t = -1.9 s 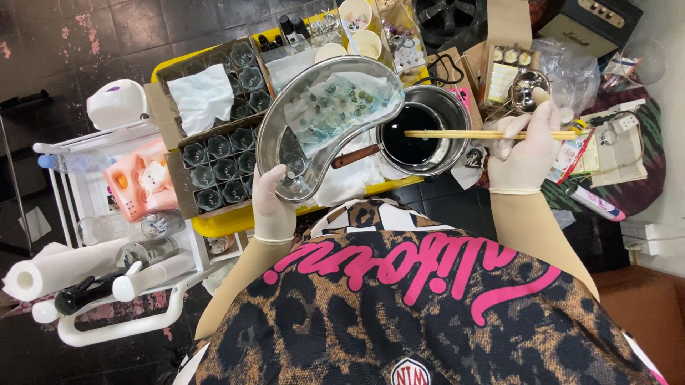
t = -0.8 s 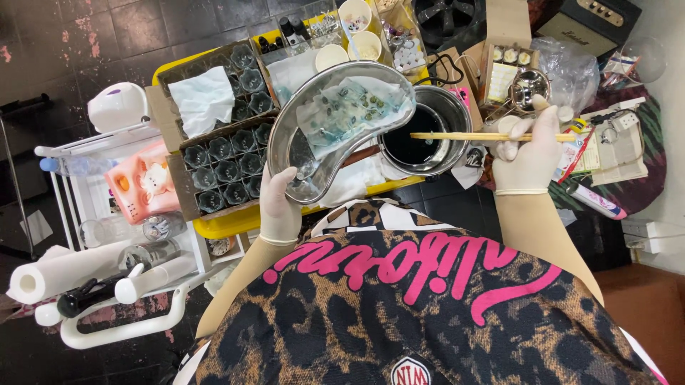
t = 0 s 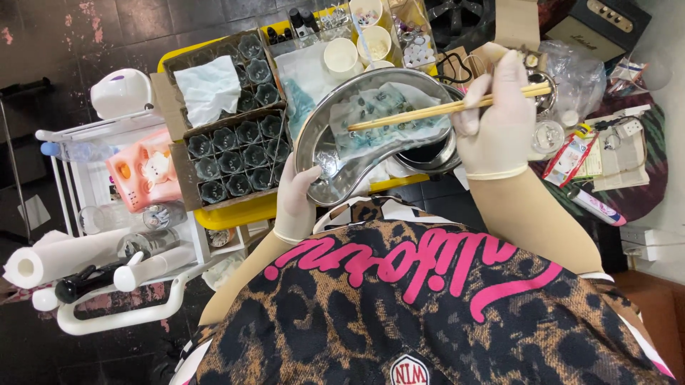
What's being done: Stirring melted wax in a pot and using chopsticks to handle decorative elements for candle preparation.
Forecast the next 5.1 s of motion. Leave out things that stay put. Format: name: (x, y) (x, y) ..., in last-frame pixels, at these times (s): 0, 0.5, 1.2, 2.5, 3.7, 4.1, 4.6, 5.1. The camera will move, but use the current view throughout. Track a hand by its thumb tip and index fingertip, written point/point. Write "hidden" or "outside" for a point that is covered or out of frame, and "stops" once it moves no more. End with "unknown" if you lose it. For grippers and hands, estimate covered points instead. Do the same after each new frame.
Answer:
steel kidney tray lined with tissue: (364, 128) (363, 131) (359, 132) (342, 118) stops
pair of wooden chopsticks: (452, 108) (441, 105) (517, 122) (479, 139) (507, 136) (493, 149) (462, 148) (468, 142)
left hand: (315, 171)/(313, 139) (313, 173)/(316, 144) (310, 172)/(310, 142) (296, 172)/(293, 137) (292, 163)/(293, 129) stops
right hand: (520, 56)/(495, 49) (494, 56)/(464, 52) (627, 114)/(557, 105) (487, 116)/(470, 110) (554, 102)/(531, 93) (494, 137)/(475, 129) (470, 131)/(454, 120) (517, 114)/(508, 93)

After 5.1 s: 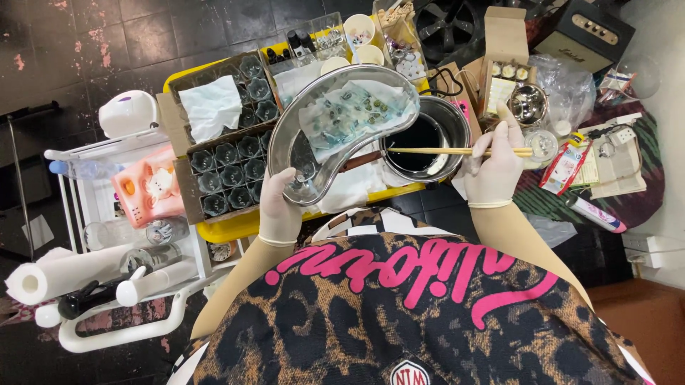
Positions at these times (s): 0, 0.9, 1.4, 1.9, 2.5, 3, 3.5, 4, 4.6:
steel kidney tray lined with tissue: (334, 127) (330, 127) (324, 119) (348, 125) (357, 132) (325, 121) stops
pair of wooden chopsticks: (460, 151) (490, 138) (517, 136) (480, 119) (468, 121) (537, 138) (475, 152) (457, 150) (466, 150)
small metal wick tab: hidden (408, 128) (423, 120) (379, 111) (366, 116) hidden hidden hidden hidden
left hand: (289, 171)/(291, 142) (287, 170)/(288, 140) (288, 163)/(284, 135) (301, 170)/(301, 139) (307, 179)/(306, 150) (284, 168)/(281, 132) (285, 170)/(283, 139) stops
right hand: (507, 124)/(497, 104) (553, 117)/(546, 95) (589, 119)/(583, 97) (559, 88)/(548, 63) (524, 89)/(505, 77) (634, 134)/(568, 149) (464, 155)/(468, 168) (467, 134)/(448, 139) (517, 116)/(502, 100)

